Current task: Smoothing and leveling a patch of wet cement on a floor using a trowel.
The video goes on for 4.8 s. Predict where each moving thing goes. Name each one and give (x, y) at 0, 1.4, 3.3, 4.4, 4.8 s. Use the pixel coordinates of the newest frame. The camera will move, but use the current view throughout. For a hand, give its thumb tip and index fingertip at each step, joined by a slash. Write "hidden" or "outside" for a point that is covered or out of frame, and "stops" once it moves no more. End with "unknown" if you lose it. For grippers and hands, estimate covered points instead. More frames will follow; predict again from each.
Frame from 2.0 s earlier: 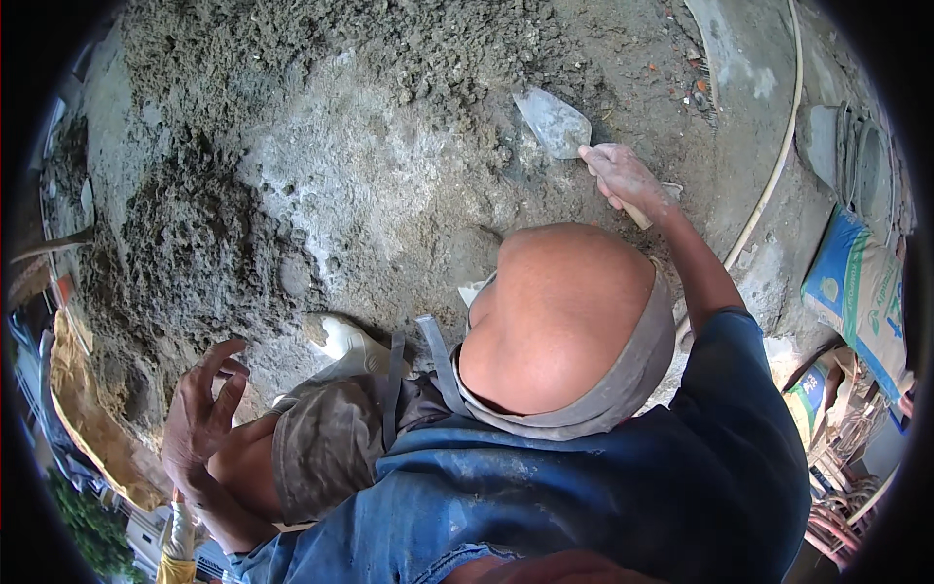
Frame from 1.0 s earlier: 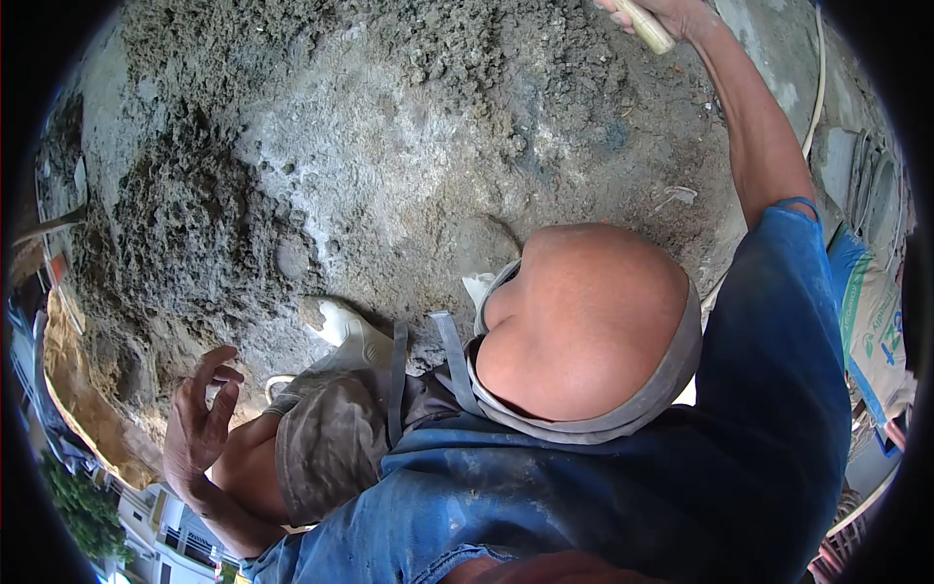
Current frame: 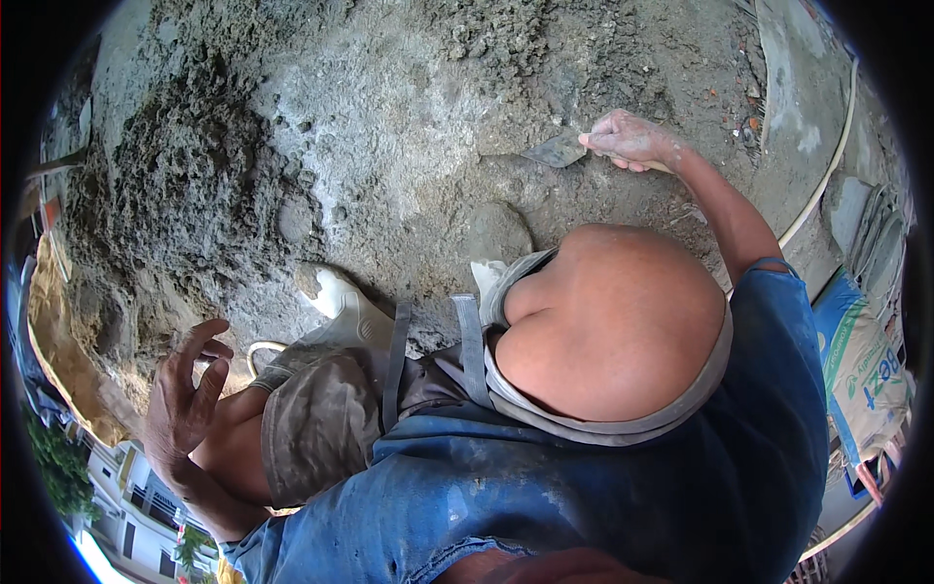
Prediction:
steel trowel with wooden handle: (563, 150) (681, 13) (596, 92) (606, 120) (619, 4)
left hand: (227, 356)/(216, 323) (228, 360)/(218, 328) outside/(255, 580) outside/(236, 529) outside/(246, 487)
right hand: (579, 136)/(605, 153) outside (613, 71)/(641, 91) (594, 129)/(591, 147) (599, 23)/(595, 44)

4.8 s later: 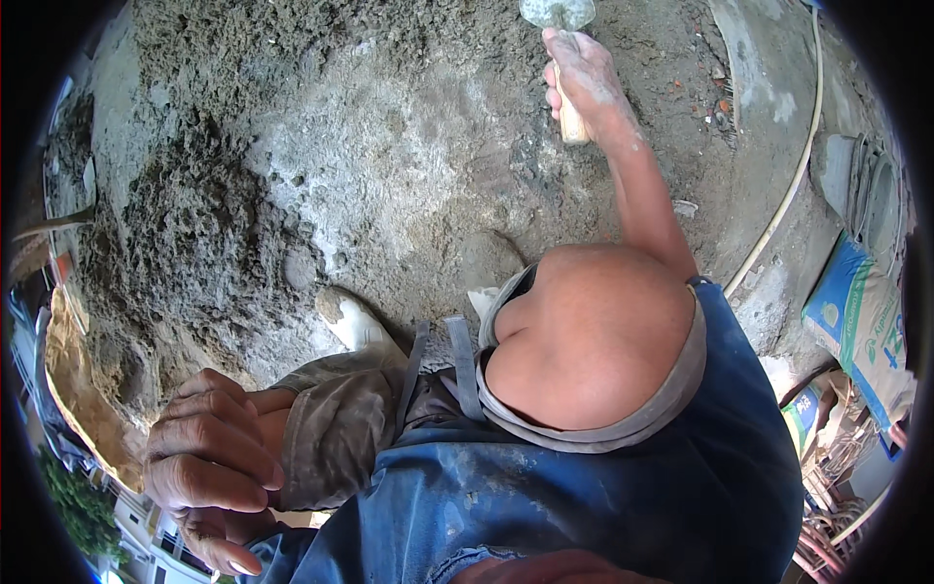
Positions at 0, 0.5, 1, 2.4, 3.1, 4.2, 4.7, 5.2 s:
steel trowel with wooden handle: (559, 18) (551, 100) (510, 49) outside (543, 93) (546, 62) outside (588, 84)
left hand: (273, 583)/(254, 494) (300, 509)/(265, 430) (318, 511)/(274, 431) (306, 401)/(268, 313) (267, 417)/(248, 358) (267, 443)/(241, 377) (262, 386)/(240, 326) (260, 417)/(236, 360)
right hand: (544, 42)/(546, 62) (542, 105)/(539, 126) outside/(490, 1) (489, 3)/(492, 20) (548, 59)/(538, 81) (543, 32)/(536, 54) outside/(520, 6) (578, 83)/(564, 103)

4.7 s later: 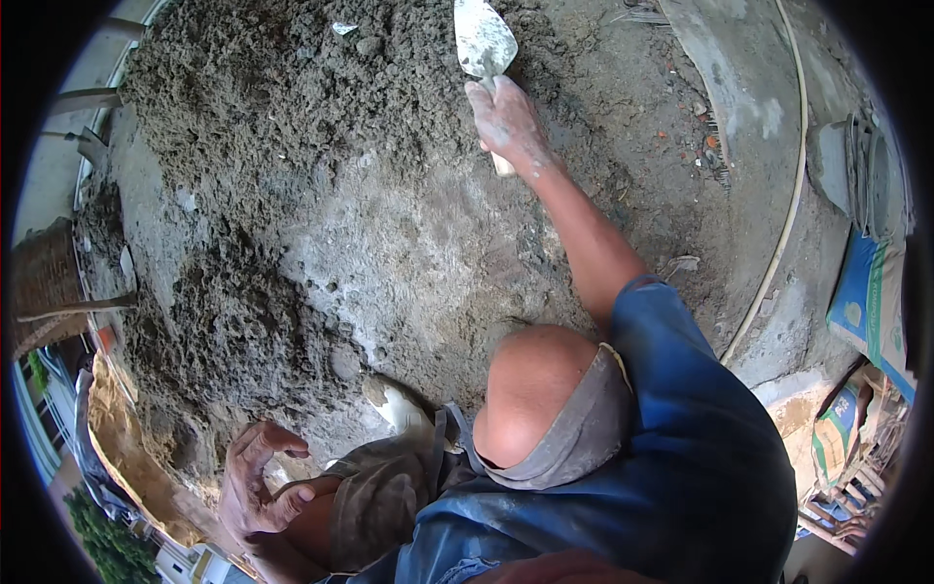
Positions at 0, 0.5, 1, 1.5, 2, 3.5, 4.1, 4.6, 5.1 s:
steel trowel with wooden handle: (486, 53) (567, 150) (502, 91) (606, 176) (545, 83) (584, 194) (558, 162) (468, 51) (574, 178)
left hand: (322, 495)/(296, 446) (323, 514)/(297, 469) (359, 503)/(327, 448) (344, 495)/(303, 440) (206, 419)/(206, 401) (215, 500)/(209, 459) (216, 500)/(208, 459) (208, 506)/(205, 461) (225, 494)/(224, 460)
right hand: (472, 81)/(483, 88) (557, 152)/(549, 174) (491, 114)/(501, 138) (589, 170)/(583, 192) (526, 106)/(531, 128) (559, 208)/(555, 222) (533, 168)/(535, 185) (428, 69)/(430, 83) (556, 196)/(558, 214)

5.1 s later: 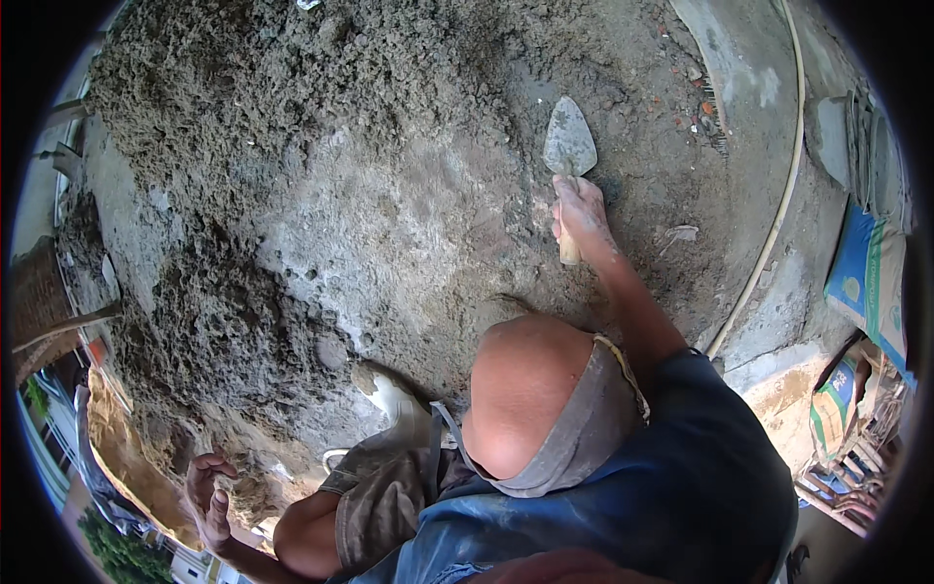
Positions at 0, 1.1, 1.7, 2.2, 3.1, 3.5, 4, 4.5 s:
steel trowel with wooden handle: (569, 150) (517, 66) (422, 27) (539, 205) (420, 52) (517, 217) (502, 89) (491, 194)
left hand: (221, 494)/(219, 458) (228, 501)/(219, 457) (233, 474)/(226, 425) (244, 499)/(243, 464) (248, 493)/(239, 447) (246, 516)/(242, 479) (256, 513)/(247, 470) (253, 525)/(245, 483)
right hand: (551, 170)/(553, 188) (492, 61)/(496, 82) outside (546, 232)/(546, 251) outside/(394, 21) (516, 236)/(522, 255) (472, 92)/(476, 112) (497, 221)/(506, 240)

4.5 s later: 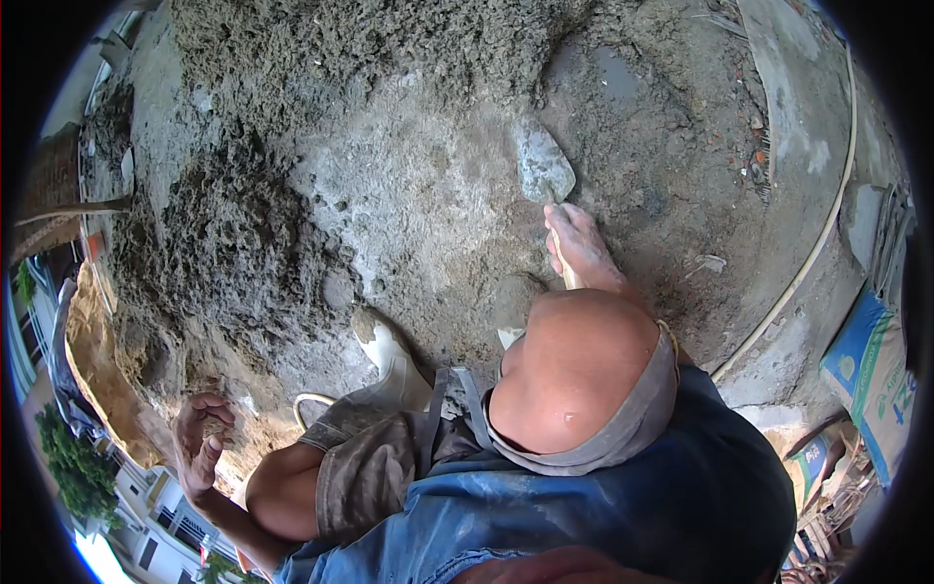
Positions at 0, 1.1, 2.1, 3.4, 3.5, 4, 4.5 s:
steel trowel with wooden handle: (546, 175) (595, 104) (546, 94) (540, 9) (574, 22) (493, 85) (506, 44)
right hand: (546, 202)/(547, 223) (580, 121)/(573, 142) (526, 117)/(526, 132) (525, 11)/(549, 1) (549, 41)/(575, 25) (516, 147)/(523, 123) (535, 97)/(541, 70)

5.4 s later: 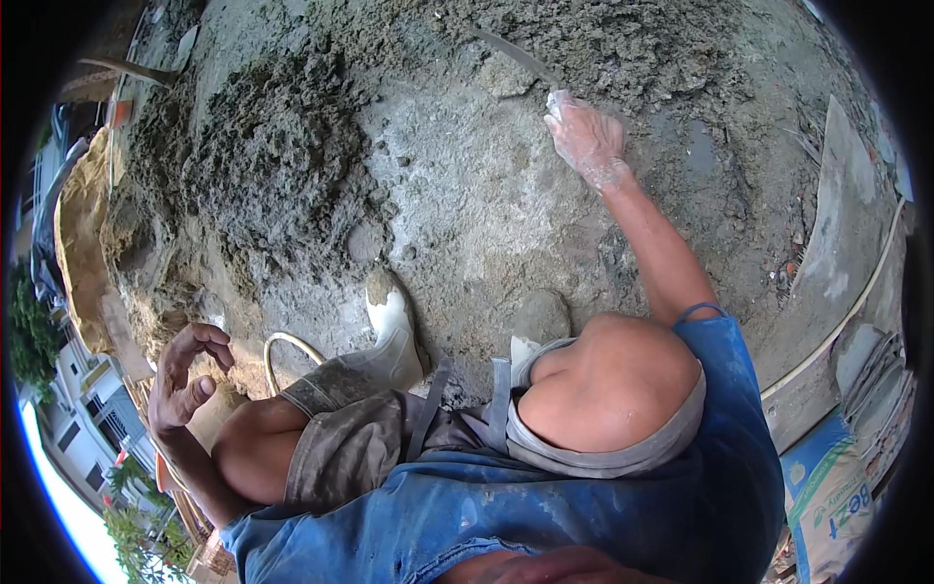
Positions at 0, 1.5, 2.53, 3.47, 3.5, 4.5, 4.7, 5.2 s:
steel trowel with wooden handle: (533, 67) (534, 117) (125, 346) (574, 183) (584, 170) (523, 167) (456, 277) (452, 252)
left hand: (212, 387)/(223, 338) (258, 379)/(238, 326) (505, 468)/(499, 437) (470, 430)/(480, 387) (468, 432)/(477, 389) (430, 441)/(428, 406) (412, 435)/(407, 402) (419, 404)/(414, 374)
right hand: (546, 105)/(558, 92) (540, 146)/(547, 153) (181, 352)/(171, 315) (595, 203)/(606, 197) (609, 180)/(620, 178) (537, 200)/(546, 203) (490, 275)/(503, 262) (484, 255)/(499, 242)

